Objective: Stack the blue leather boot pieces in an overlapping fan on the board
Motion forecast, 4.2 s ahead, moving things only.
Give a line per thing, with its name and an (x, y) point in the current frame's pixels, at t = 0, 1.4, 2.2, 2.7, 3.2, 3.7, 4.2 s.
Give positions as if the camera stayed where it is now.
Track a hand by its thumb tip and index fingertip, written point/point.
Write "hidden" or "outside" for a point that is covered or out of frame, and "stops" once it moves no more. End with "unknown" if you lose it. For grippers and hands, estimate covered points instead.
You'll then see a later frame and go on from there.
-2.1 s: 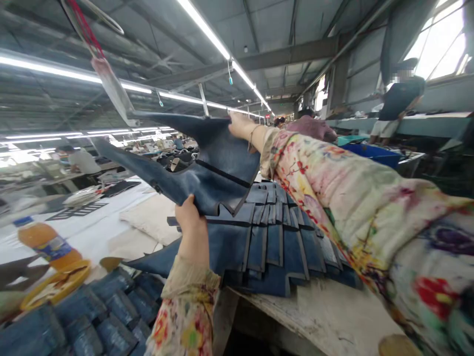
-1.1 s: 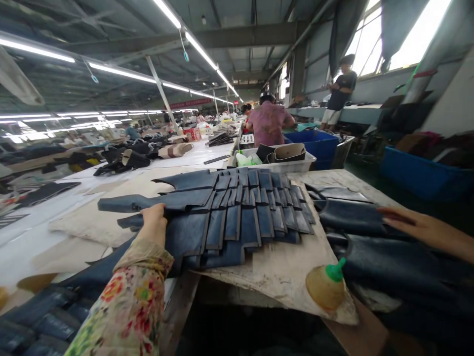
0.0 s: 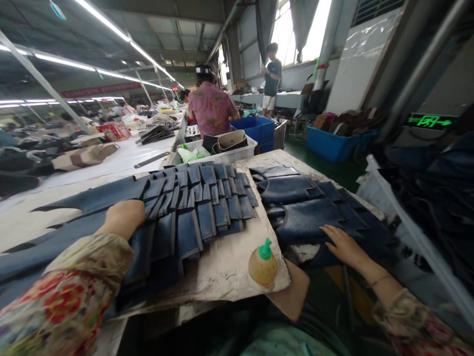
blue leather boot piece: (313, 221) hidden outside outside outside (21, 294) (48, 269)
left hand: (138, 215)/(138, 216) (77, 221)/(80, 221) unknown

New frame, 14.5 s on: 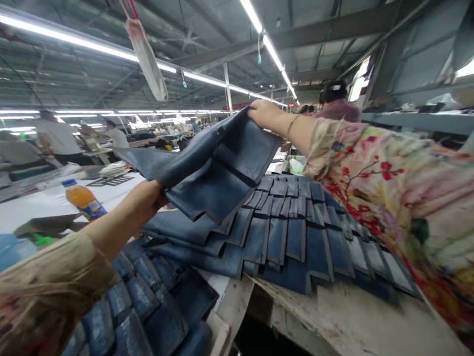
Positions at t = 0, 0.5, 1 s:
blue leather boot piece: (211, 168) (213, 194) hidden
left hand: (176, 180)/(178, 173) (195, 182)/(195, 183) unknown
right hand: (247, 110)/(249, 115) (244, 141)/(242, 132) (373, 182)/(361, 176)

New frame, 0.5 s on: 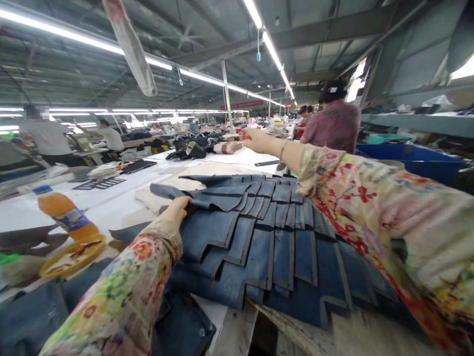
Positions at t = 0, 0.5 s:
right hand: (245, 141)/(243, 131) (398, 191)/(380, 182)

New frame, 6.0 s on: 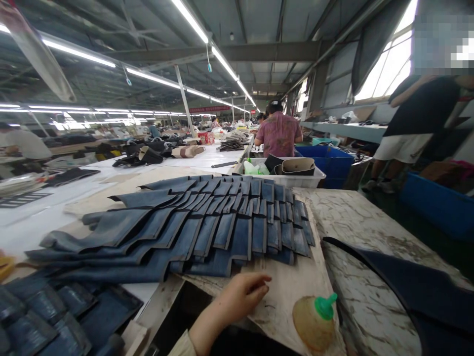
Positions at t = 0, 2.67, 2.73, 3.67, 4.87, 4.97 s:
blue leather boot piece: (426, 295) (154, 133) (148, 139) hidden (179, 187) (179, 187)
left hand: (268, 289)/(272, 281) (129, 164)/(125, 162) (122, 167)/(119, 166) unknown

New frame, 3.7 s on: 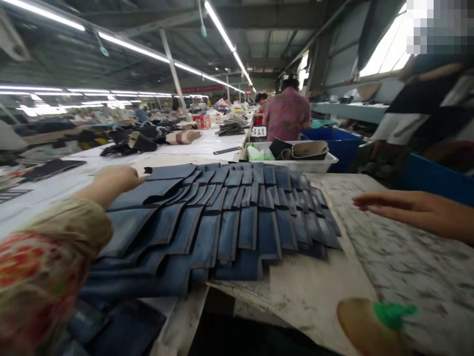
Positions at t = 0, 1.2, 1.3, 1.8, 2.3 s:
glue bottle with green nozzle: (370, 328) (369, 320) (370, 322) (371, 315) outside
right hand: (371, 210)/(354, 201) (362, 344)/(364, 297) (363, 344)/(363, 296) (396, 354)/(377, 294) unknown

